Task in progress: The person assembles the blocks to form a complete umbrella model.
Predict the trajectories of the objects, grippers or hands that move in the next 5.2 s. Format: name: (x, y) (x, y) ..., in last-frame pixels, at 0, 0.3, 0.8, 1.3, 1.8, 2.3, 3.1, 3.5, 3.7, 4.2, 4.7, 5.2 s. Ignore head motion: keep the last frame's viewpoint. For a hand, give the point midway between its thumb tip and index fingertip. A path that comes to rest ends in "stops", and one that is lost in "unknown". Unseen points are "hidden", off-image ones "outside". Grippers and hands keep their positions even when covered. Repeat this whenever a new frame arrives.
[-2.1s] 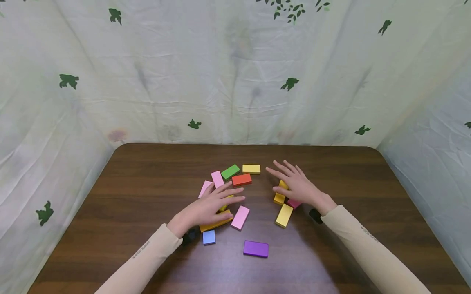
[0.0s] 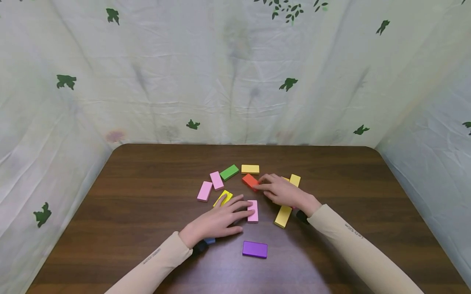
red block: (251, 182) (251, 183) (252, 184) (254, 185) (254, 189) (254, 189) (254, 195) stops
right hand: (252, 189) (252, 189) (251, 191) (253, 193) (253, 195) (253, 192) (254, 196) (253, 190) (253, 183) stops

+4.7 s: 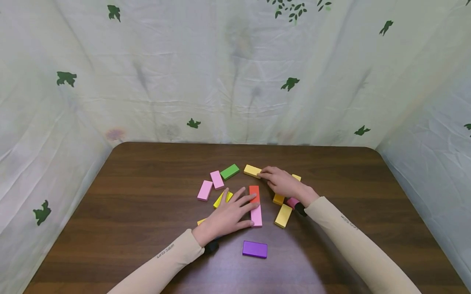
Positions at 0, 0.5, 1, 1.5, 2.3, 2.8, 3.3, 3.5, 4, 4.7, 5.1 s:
pale yellow block: (252, 171) (254, 172) (255, 175) (254, 176) (254, 179) stops
right hand: (255, 179) (255, 179) (254, 180) (252, 182) (252, 186) (253, 189) (253, 189) (253, 189) (254, 187) (266, 186) (273, 188)

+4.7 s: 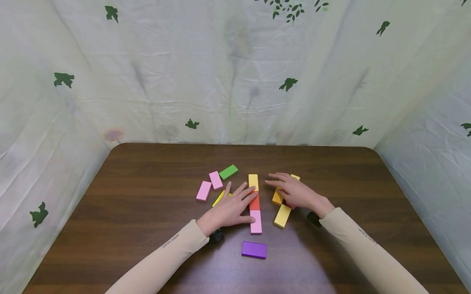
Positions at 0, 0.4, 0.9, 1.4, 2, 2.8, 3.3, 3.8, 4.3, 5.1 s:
long orange block: (278, 194) (279, 193) (279, 190) (278, 189) (275, 183) (270, 172) (268, 169) (265, 169) stops
right hand: (265, 186) (271, 188) (271, 186) (272, 185) (271, 182) (266, 172) (264, 168) (262, 169) stops

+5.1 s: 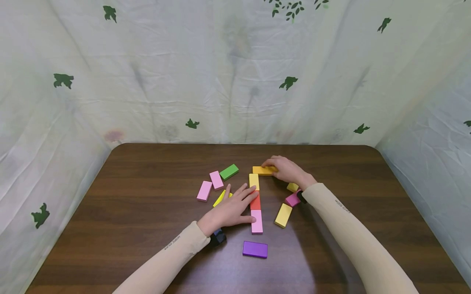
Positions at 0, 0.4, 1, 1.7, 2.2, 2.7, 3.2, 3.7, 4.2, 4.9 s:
green block: (230, 171) (230, 171) (230, 171) (230, 169) (221, 165) (216, 163) stops

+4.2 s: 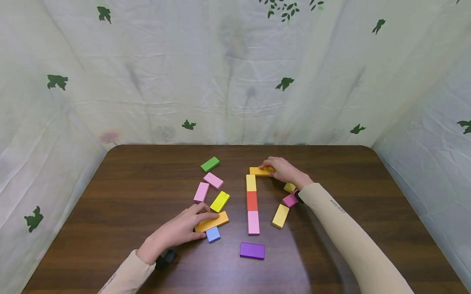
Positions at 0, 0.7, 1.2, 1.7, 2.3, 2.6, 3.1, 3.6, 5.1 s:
long orange block: (212, 222) (212, 222) (216, 211) (224, 192) (229, 178) (231, 173) (235, 170) stops
left hand: (206, 226) (206, 222) (209, 211) (216, 191) (221, 177) (223, 172) (227, 168) (230, 168) (230, 170)

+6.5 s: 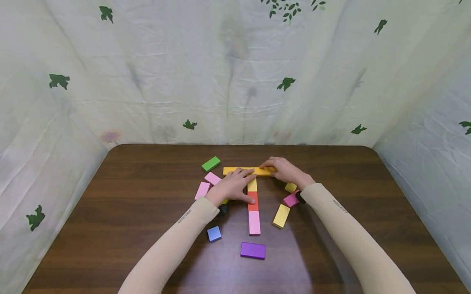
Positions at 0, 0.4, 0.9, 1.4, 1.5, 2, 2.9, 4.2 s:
pale yellow block: (291, 188) (291, 188) (291, 188) (291, 188) (292, 184) (295, 184) (296, 178) (290, 175)
right hand: (258, 170) (261, 169) (271, 172) (283, 178) (284, 180) (286, 179) (284, 177) (279, 173)

